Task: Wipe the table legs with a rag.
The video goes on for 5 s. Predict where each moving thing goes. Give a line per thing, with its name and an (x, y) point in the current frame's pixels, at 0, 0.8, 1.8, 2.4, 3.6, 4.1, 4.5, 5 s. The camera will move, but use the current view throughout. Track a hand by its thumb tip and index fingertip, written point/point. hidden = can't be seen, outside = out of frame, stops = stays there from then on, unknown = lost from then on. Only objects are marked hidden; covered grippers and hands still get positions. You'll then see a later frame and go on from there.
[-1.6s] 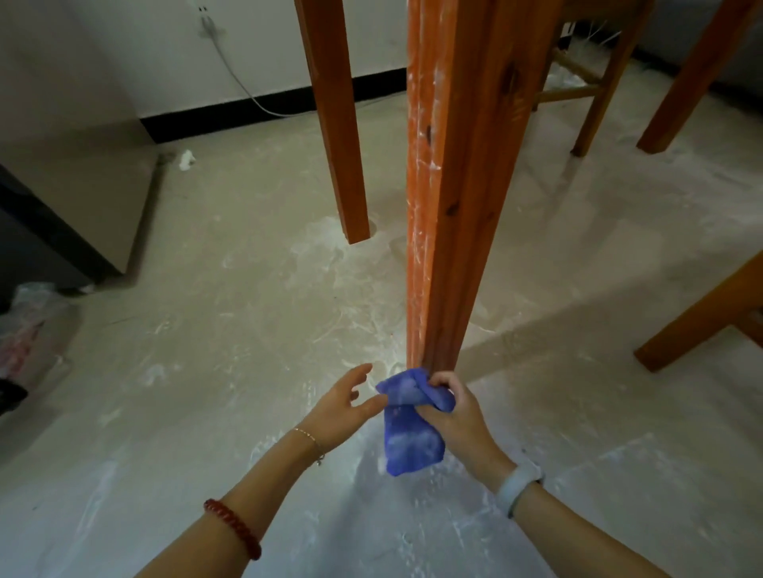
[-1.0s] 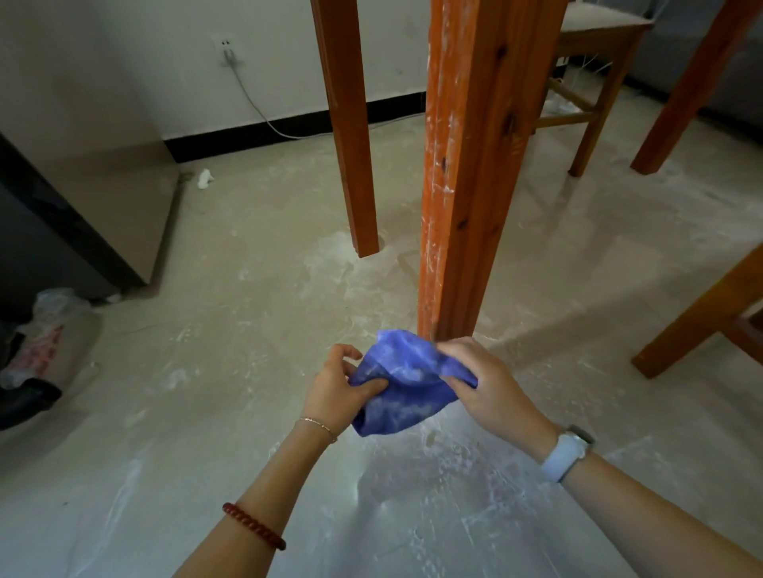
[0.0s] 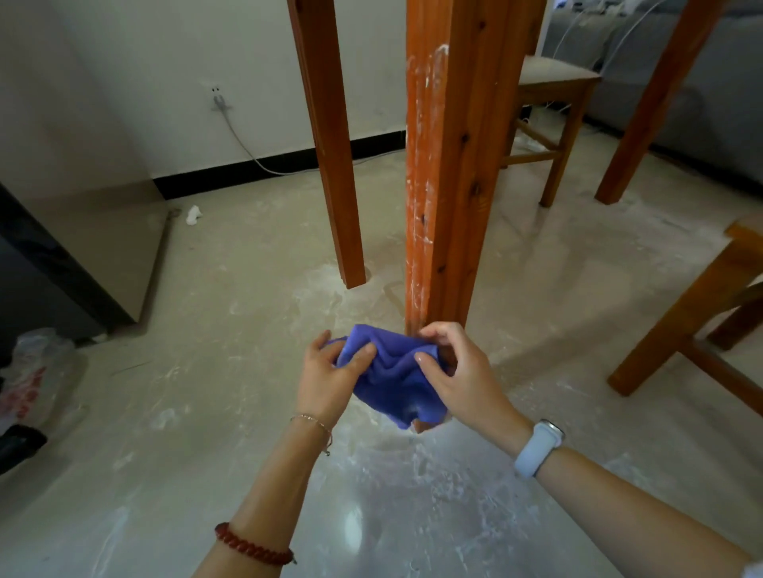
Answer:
blue-purple cleaning rag: (391, 374) (390, 202) (400, 129) (413, 380) (414, 363) (420, 454) (411, 414) (417, 442)
left hand: (377, 344)/(371, 361) (417, 226)/(398, 178) (422, 158)/(398, 105) (404, 345)/(401, 317) (409, 328)/(415, 320) (409, 412)/(414, 418) (403, 367)/(406, 367) (409, 408)/(412, 399)
right hand: (416, 350)/(419, 335) (452, 263)/(469, 208) (468, 286)/(467, 233) (445, 364)/(437, 325) (465, 350)/(451, 309) (451, 371)/(443, 329) (451, 374)/(442, 333) (445, 407)/(440, 378)

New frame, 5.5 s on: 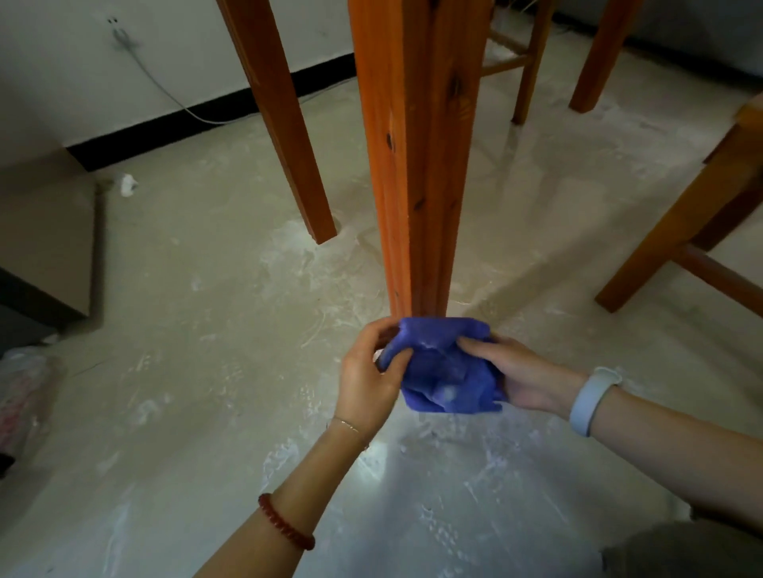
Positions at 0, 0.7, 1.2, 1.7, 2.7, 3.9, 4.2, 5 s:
blue-purple cleaning rag: (444, 366) (502, 224) outside (490, 219) (415, 73) (470, 311) (497, 376) (244, 213)
left hand: (405, 344)/(406, 316) (470, 230)/(448, 223) outside (433, 98)/(376, 63) (441, 73)/(358, 96) (450, 247)/(387, 252) (395, 334)/(362, 317) (133, 285)/(134, 272)
right hand: (451, 339)/(444, 341) (505, 221)/(499, 189) outside (494, 227)/(480, 197) (431, 75)/(409, 35) (474, 303)/(453, 286) (485, 369)/(474, 351) (246, 215)/(250, 191)

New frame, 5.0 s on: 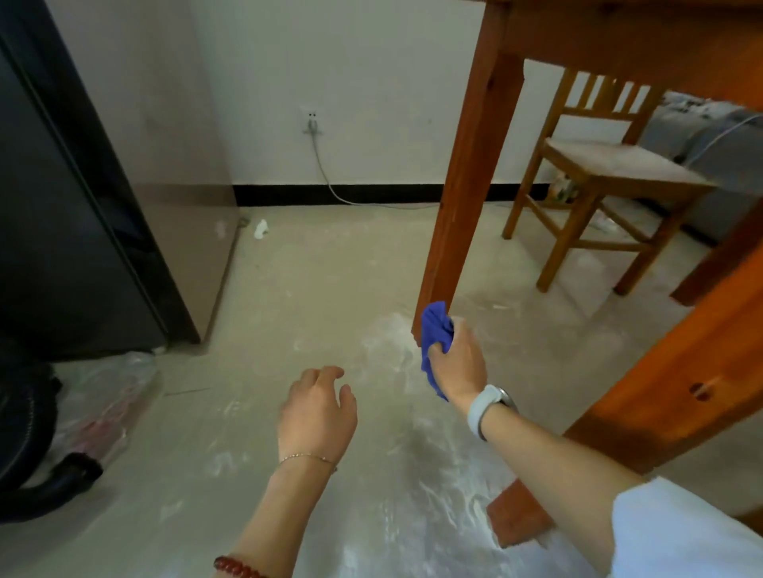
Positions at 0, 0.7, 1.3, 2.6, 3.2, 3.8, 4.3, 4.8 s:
blue-purple cleaning rag: (435, 336) (476, 209) (469, 214) (429, 248) (431, 243) (356, 353) outside hidden
left hand: (343, 379)/(338, 362) (383, 311)/(376, 297) (405, 273)/(401, 263) (423, 247)/(434, 233) (425, 235)/(433, 220) (348, 340)/(344, 323) outside unknown
right hand: (439, 340)/(445, 318) (462, 221)/(467, 202) (451, 228)/(449, 214) (451, 221)/(474, 191) (449, 225)/(473, 191) (369, 344)/(365, 340) outside unknown

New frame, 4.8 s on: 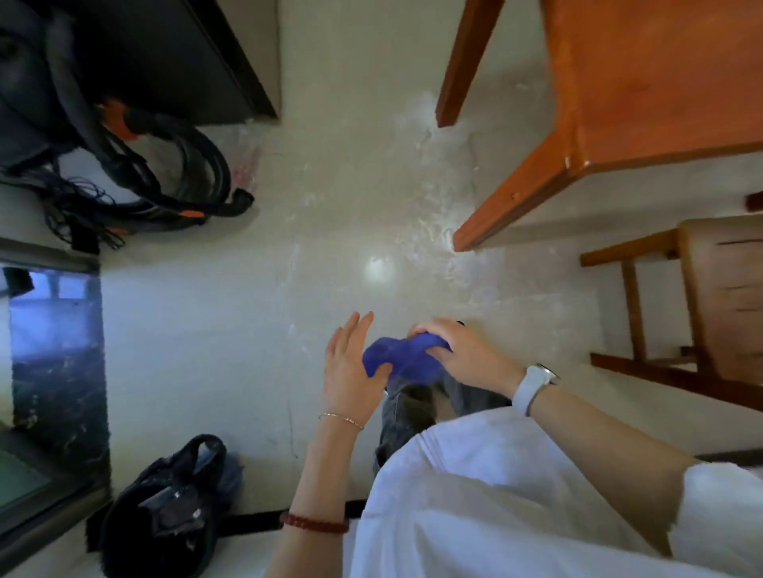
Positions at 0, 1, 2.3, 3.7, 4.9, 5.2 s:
blue-purple cleaning rag: (404, 358) outside outside outside outside outside
left hand: (382, 362)/(368, 312) outside outside outside outside outside
right hand: (426, 344)/(407, 338) outside outside outside outside outside

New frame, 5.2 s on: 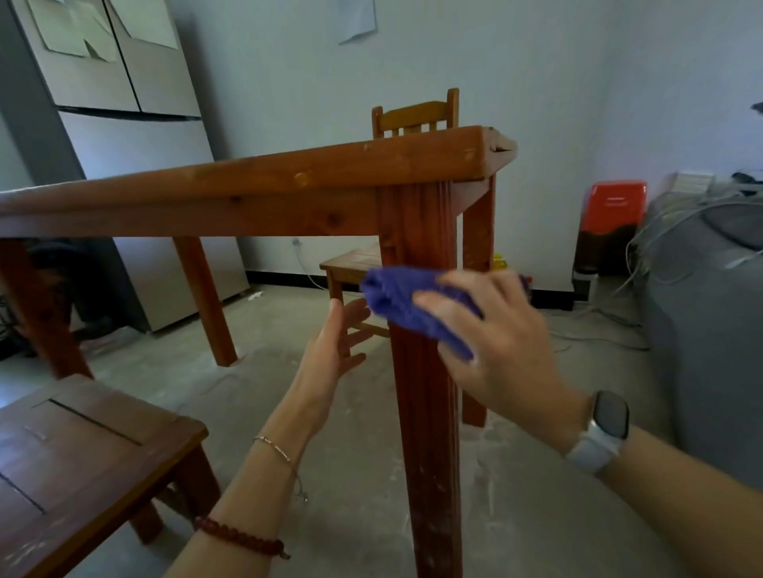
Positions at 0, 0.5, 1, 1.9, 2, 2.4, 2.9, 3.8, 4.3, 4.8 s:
blue-purple cleaning rag: (414, 300) (512, 299) (498, 411) (462, 427) (471, 508) (456, 457) (460, 473) (464, 574) (468, 535) (483, 527)
left hand: (341, 299)/(373, 297) (401, 308)/(397, 294) (416, 312)/(398, 294) (408, 416)/(409, 394) (408, 420)/(405, 395) (420, 457)/(409, 430) (431, 459)/(405, 432) (441, 460)/(409, 431) (443, 461)/(402, 432) (436, 460)/(407, 429)
right hand: (432, 328)/(425, 282) (521, 310)/(514, 278) (512, 414)/(499, 401) (467, 457)/(461, 424) (480, 528)/(465, 502) (463, 486)/(470, 440) (472, 504)/(472, 459) outside/(463, 570) (468, 557)/(471, 528) (488, 549)/(482, 511)

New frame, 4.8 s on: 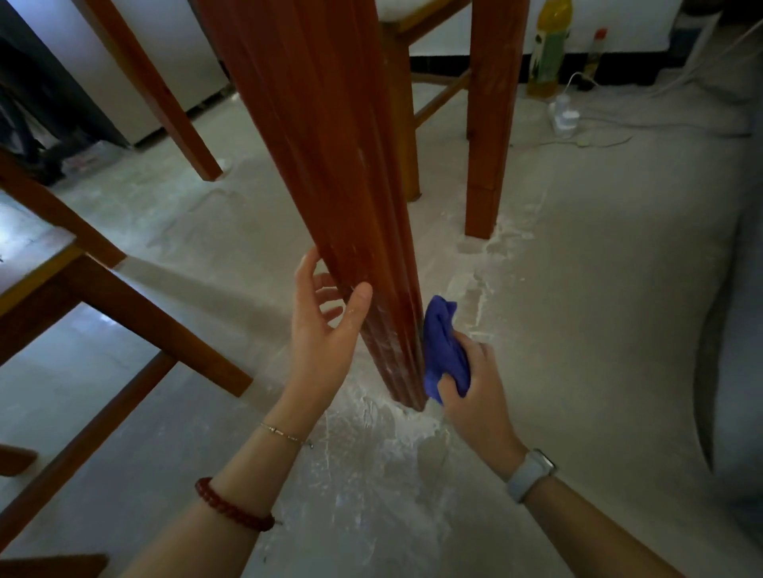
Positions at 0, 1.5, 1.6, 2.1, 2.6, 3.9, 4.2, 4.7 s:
blue-purple cleaning rag: (442, 348) (289, 231) (316, 241) (391, 384) (353, 425) (275, 396) (261, 390) (269, 279)
left hand: (367, 279)/(328, 238) (251, 249)/(324, 261) (247, 249)/(325, 262) (286, 308)/(342, 311) (317, 380)/(329, 371) (278, 400)/(293, 339) (253, 367)/(269, 333) (261, 254)/(257, 234)
right hand: (442, 370)/(447, 331) (314, 254)/(285, 209) (327, 275)/(298, 236) (390, 412)/(393, 404) (358, 421)/(351, 398) (303, 354)/(288, 339) (288, 352)/(269, 334) (307, 307)/(305, 277)

